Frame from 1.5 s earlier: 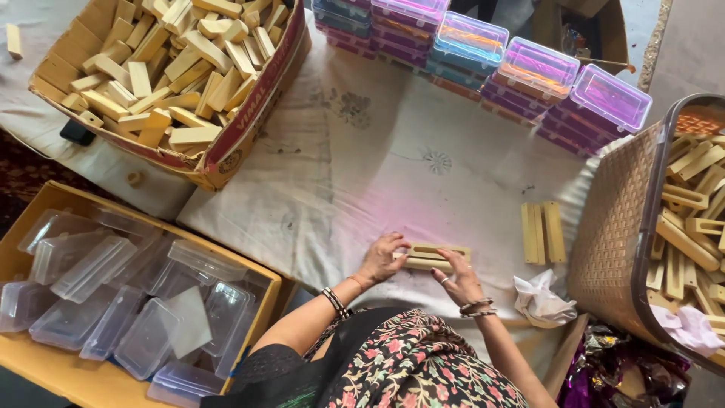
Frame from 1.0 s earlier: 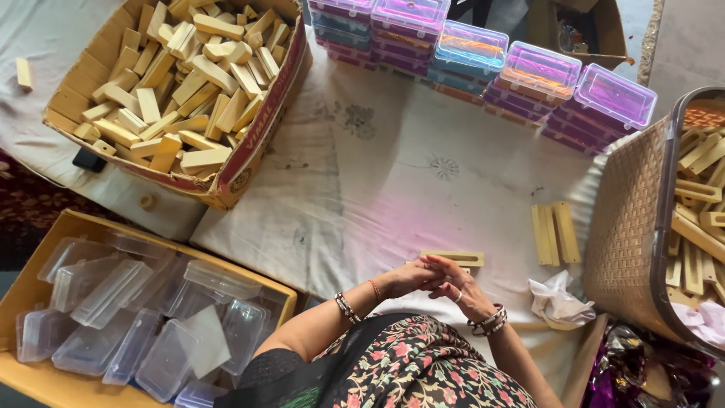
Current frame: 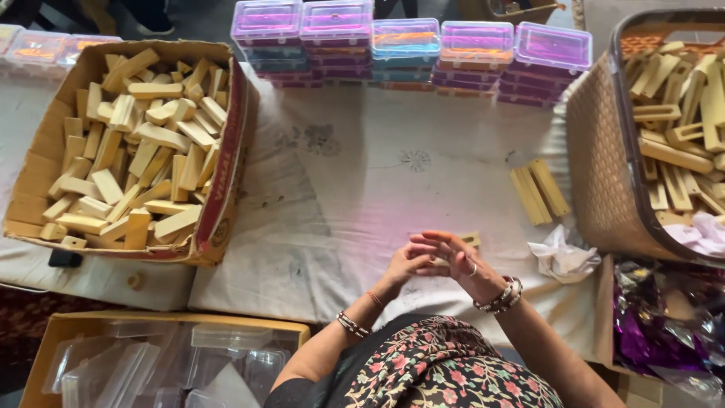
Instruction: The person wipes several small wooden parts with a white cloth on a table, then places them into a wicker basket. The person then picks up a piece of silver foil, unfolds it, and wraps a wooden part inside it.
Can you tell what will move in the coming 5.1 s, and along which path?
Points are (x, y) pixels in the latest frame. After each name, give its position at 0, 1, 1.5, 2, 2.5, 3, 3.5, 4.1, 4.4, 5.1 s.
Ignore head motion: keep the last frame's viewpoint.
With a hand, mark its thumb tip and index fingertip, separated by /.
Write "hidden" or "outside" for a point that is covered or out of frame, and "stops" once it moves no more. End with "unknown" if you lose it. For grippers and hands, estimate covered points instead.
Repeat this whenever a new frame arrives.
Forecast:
slotted wooden piece: (467, 241) (440, 241) (439, 245) (448, 244) (449, 234) (450, 241) (446, 241) (442, 248) (440, 250) (447, 234)
rounded wooden piece: (439, 262) (439, 262) (439, 262) (439, 262) (441, 255) (454, 260) (485, 244) (443, 241) (443, 244) (449, 236)
left hand: (429, 257)/(431, 249) (416, 247)/(409, 237) (409, 249)/(394, 236) (410, 237)/(398, 225) (423, 260)/(423, 244) (425, 255)/(423, 238) (416, 257)/(422, 235) (425, 261)/(420, 229) (423, 259)/(423, 239) (429, 243)/(434, 225)
right hand: (463, 255)/(422, 234) (478, 270)/(477, 245) (513, 243)/(493, 240) (482, 237)/(475, 234) (454, 262)/(453, 244) (472, 270)/(474, 254) (502, 260)/(506, 247) (466, 243)/(463, 233) (458, 253)/(461, 236) (459, 246)/(462, 228)

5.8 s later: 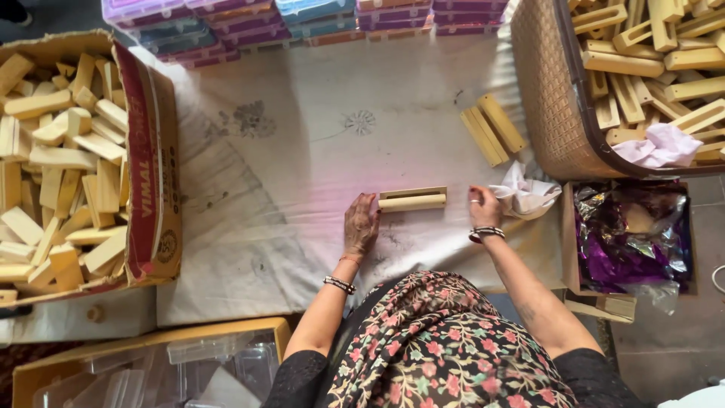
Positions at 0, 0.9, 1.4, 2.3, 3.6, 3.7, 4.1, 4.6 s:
rounded wooden piece: (412, 203) (411, 199) (456, 190) (489, 208) stops
silver foil sheet: hidden hidden hidden (643, 199) (464, 192) (451, 195) (431, 209) (424, 213)
left hand: (378, 211)/(373, 193) (377, 205)/(372, 188) (451, 189)/(448, 180) (599, 202)/(594, 191) (435, 203)/(435, 204) (427, 206)/(426, 208) (418, 220)/(417, 221) (414, 218)/(421, 202)
right hand: (469, 187)/(471, 187) (472, 207)/(468, 211) (622, 211)/(622, 206) (616, 215)/(639, 191) (495, 191)/(501, 167) (481, 189)/(478, 174) (446, 204)/(441, 192) (439, 199)/(435, 188)

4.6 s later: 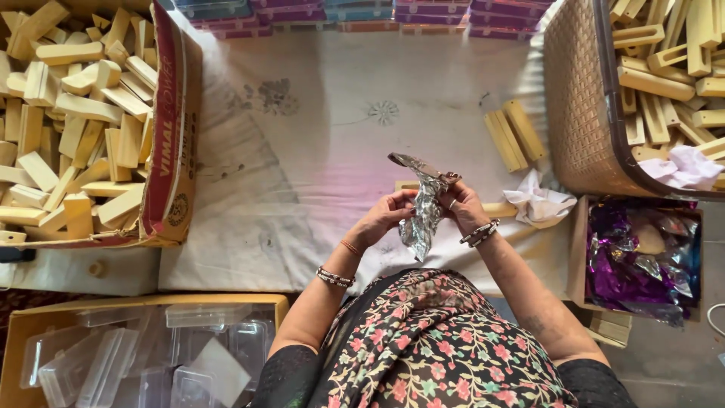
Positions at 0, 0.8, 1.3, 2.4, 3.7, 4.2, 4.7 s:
slotted wooden piece: (408, 187) (408, 187) (408, 187) (408, 187) (486, 172) (490, 179) (490, 179)
rounded wooden piece: (494, 211) (494, 211) (494, 211) (477, 219) (483, 174) (483, 184) (483, 184)
silver foil sheet: (424, 206) (416, 200) (409, 191) (361, 189) (361, 182) (383, 192) (403, 200)
left hand: (413, 210)/(422, 195) (409, 199)/(413, 191) (391, 184)/(394, 180) (351, 195)/(349, 194) (351, 195)/(349, 190) (365, 200)/(360, 197) (396, 193)/(400, 176)
right hand: (440, 195)/(437, 183) (439, 199)/(439, 184) (458, 193)/(459, 191) (482, 229)/(480, 212) (487, 185)/(496, 167) (459, 180)/(478, 159) (403, 207)/(409, 182)

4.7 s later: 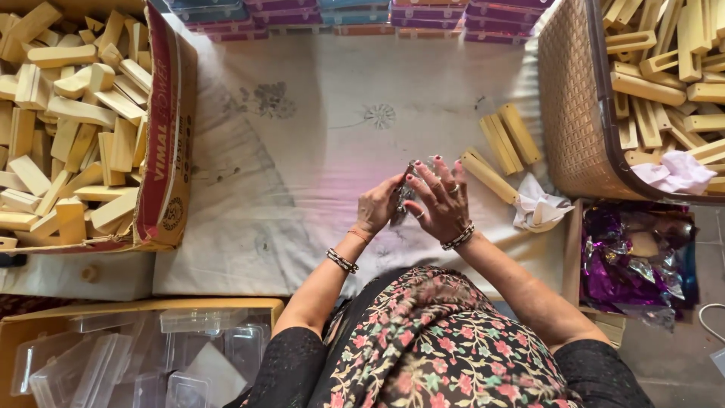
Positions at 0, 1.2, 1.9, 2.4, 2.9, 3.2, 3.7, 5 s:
silver foil sheet: (404, 195) (397, 184) (397, 184) (396, 180) (399, 181) (393, 182) (392, 186) (390, 179)
left hand: (397, 188)/(400, 172) (421, 211)/(426, 182) (377, 154)/(375, 129) (413, 213)/(410, 184) (362, 160)/(350, 137) (420, 197)/(431, 176) (404, 150)/(406, 129) (407, 221)/(407, 194)
right hand: (405, 202)/(411, 176) (413, 228)/(412, 200) (413, 227)/(409, 202) (416, 226)/(411, 201) (415, 227)/(411, 202) (414, 228)/(412, 202) (412, 228)/(408, 203) (473, 196)/(484, 184)

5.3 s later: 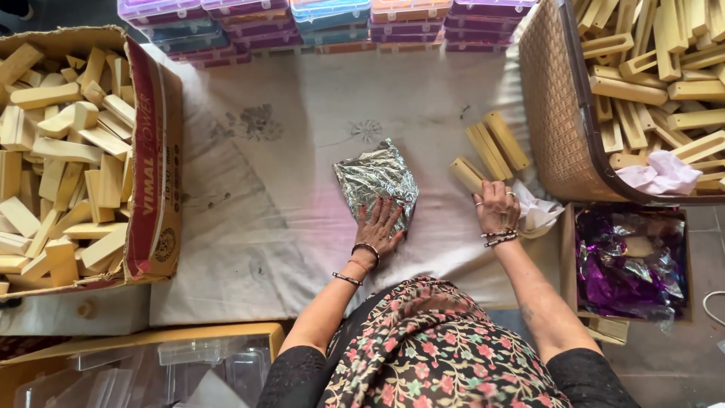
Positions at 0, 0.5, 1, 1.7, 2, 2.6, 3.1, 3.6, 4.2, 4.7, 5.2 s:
slotted wooden piece: (476, 176) (472, 175) (467, 180) (489, 186) (483, 176) (394, 181) (394, 210) (401, 213) hidden hidden hidden
rounded wooden piece: (470, 179) (469, 179) (464, 183) (485, 184) (479, 174) (390, 182) (394, 206) (401, 208) hidden hidden hidden
silver foil sheet: (378, 188) (378, 189) (381, 189) (379, 190) (381, 186) (408, 176) (410, 175) (413, 173) stops
left hand: (402, 232)/(399, 205) (402, 232)/(400, 205) (401, 232)/(399, 204) (400, 231)/(398, 204) (401, 231)/(401, 203) (405, 233)/(418, 222) (391, 230)/(392, 217) (386, 214)/(390, 203) (393, 187)/(393, 183) (398, 205)/(398, 192) (395, 209)/(399, 192)
right hand: (475, 198)/(484, 183) (474, 194)/(487, 173) (467, 199)/(478, 179) (473, 191)/(490, 184) (469, 187)/(485, 174) (404, 196)/(400, 174) (417, 214)/(404, 200) (416, 217)/(413, 202) (428, 205)/(435, 201) (441, 198)/(450, 189) (427, 217)/(431, 199)

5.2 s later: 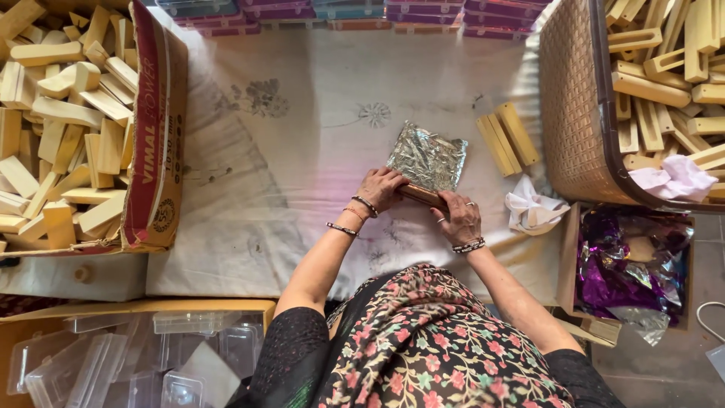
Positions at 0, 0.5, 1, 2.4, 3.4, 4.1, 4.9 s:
silver foil sheet: (427, 164) (412, 176) (412, 173) (414, 190) (412, 188) (414, 186) (411, 202)
left hand: (402, 199)/(407, 181) (396, 210)/(396, 197) (394, 193)/(394, 184) (394, 206)/(396, 196) (394, 205)/(397, 189) (396, 197)/(398, 181) (391, 210)/(397, 192)
right hand: (434, 210)/(440, 191) (439, 208)/(435, 195) (438, 194)/(436, 188) (432, 214)/(437, 202) (429, 200)/(430, 192) (439, 196)/(433, 187) (429, 213)/(432, 200)

